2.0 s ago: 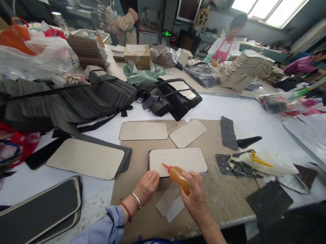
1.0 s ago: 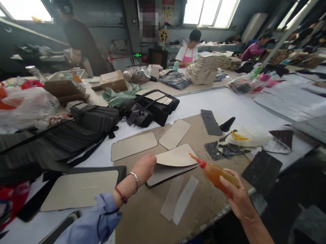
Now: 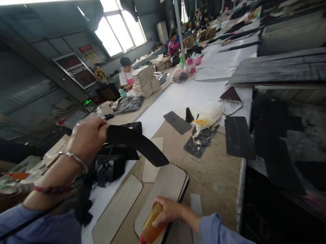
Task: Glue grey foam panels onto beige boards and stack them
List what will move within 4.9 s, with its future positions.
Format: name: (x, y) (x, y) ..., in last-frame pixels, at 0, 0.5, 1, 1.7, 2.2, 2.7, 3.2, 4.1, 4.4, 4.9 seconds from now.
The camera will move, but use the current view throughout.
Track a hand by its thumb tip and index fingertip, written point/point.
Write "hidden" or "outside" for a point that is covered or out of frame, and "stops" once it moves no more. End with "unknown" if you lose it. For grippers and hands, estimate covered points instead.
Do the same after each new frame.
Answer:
amber glue bottle with red nozzle: (153, 224) hidden hidden (156, 214) (148, 227) (166, 189) (161, 227) (175, 230) (181, 222) (189, 190)
beige board with black backing: (137, 142) (158, 111) (174, 134) stops
left hand: (107, 126)/(109, 130) (151, 110)/(152, 111) (163, 144)/(163, 146) outside outside/(158, 241) outside/(156, 243) outside outside outside outside

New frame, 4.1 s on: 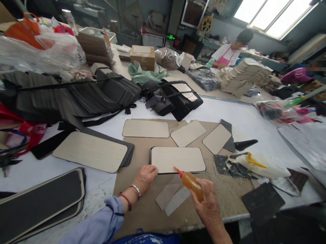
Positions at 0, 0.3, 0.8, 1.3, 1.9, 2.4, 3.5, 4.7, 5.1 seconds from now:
amber glue bottle with red nozzle: (192, 184) (201, 186) (216, 181) (210, 187) (165, 187) (168, 159) hidden (184, 173) (180, 162)
beige board with black backing: (178, 160) (178, 160) (178, 160) (180, 156) (185, 153) (194, 150) (2, 100) outside outside
left hand: (156, 173)/(158, 172) (156, 173)/(158, 172) (156, 173)/(159, 172) (169, 158)/(171, 160) (181, 155)/(179, 159) (210, 138)/(208, 139) unknown
right hand: (194, 189)/(196, 180) (201, 190)/(205, 182) (215, 184)/(220, 177) (217, 191)/(214, 183) (172, 195)/(168, 177) (174, 158)/(170, 153) unknown

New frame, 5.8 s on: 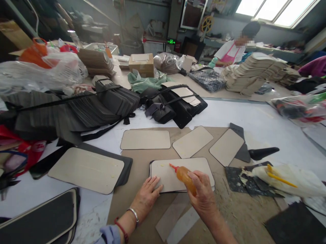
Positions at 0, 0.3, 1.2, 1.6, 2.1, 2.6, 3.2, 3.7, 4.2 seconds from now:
amber glue bottle with red nozzle: (185, 178) (213, 179) (220, 193) (194, 194) (188, 213) (222, 212) (218, 219) outside outside
left hand: (157, 191)/(163, 187) (157, 191)/(163, 187) (156, 196)/(162, 191) (155, 198)/(162, 192) (156, 197)/(161, 191) (157, 198)/(161, 193) (154, 194)/(157, 194) (160, 193)/(159, 188) (160, 190)/(159, 191)
right hand: (192, 184)/(187, 174) (216, 184)/(216, 175) (222, 198)/(223, 188) (198, 198)/(200, 189) (189, 218)/(194, 207) (224, 217)/(227, 208) (219, 224)/(224, 210) outside/(226, 230) outside/(229, 232)

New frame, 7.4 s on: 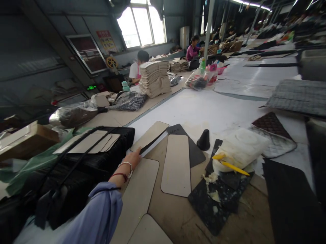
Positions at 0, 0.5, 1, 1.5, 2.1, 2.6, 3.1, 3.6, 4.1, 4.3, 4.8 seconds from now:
beige board with black backing: (150, 232) (150, 232) (150, 232) (150, 232) (150, 232) (150, 232) outside outside outside outside outside
left hand: (139, 155)/(141, 147) (128, 159)/(130, 160) outside unknown

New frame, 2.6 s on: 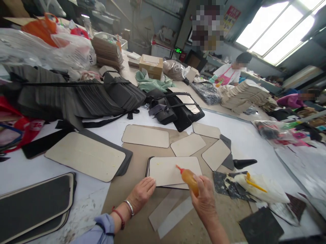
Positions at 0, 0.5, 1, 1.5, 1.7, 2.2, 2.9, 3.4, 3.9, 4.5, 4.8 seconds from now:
amber glue bottle with red nozzle: (190, 180) (209, 186) (210, 205) outside (199, 238) (240, 239) (241, 215) (232, 212) (231, 208) (230, 212) (230, 212)
beige board with black backing: (175, 171) (176, 170) (174, 176) (172, 190) (172, 188) (178, 184) (183, 185) (184, 160) (189, 157) (186, 158) (203, 157)
left hand: (153, 188)/(157, 185) (153, 188)/(155, 187) (149, 194)/(151, 192) (142, 208)/(144, 209) (145, 212)/(147, 211) (151, 207)/(155, 207) (157, 192)/(157, 193) (165, 162)/(165, 162) (178, 150)/(176, 151) (191, 151)/(190, 153) (208, 144)/(206, 144)
right hand: (194, 186)/(192, 176) (210, 191)/(212, 183) (209, 213)/(211, 205) outside (199, 242)/(206, 233) outside/(244, 236) (250, 219)/(242, 212) (235, 216)/(232, 206) (225, 212)/(229, 208) (185, 203)/(185, 190) (170, 193)/(169, 182)

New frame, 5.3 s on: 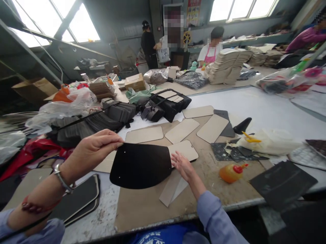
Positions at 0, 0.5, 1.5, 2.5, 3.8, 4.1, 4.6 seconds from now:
beige board with black backing: (141, 165) (139, 186) (169, 195) (168, 197) stops
beige board with black backing: (105, 163) (105, 163) (105, 163) (82, 161) (170, 158) (177, 156) (177, 156)
left hand: (123, 144)/(125, 145) (114, 162)/(114, 163) (125, 220)/(127, 224) (108, 167)/(106, 169) (141, 166)/(144, 169) (143, 169)/(144, 178) (98, 175)/(113, 178)
right hand: (179, 152)/(173, 151) (172, 172)/(173, 171) (194, 206)/(191, 199) unknown

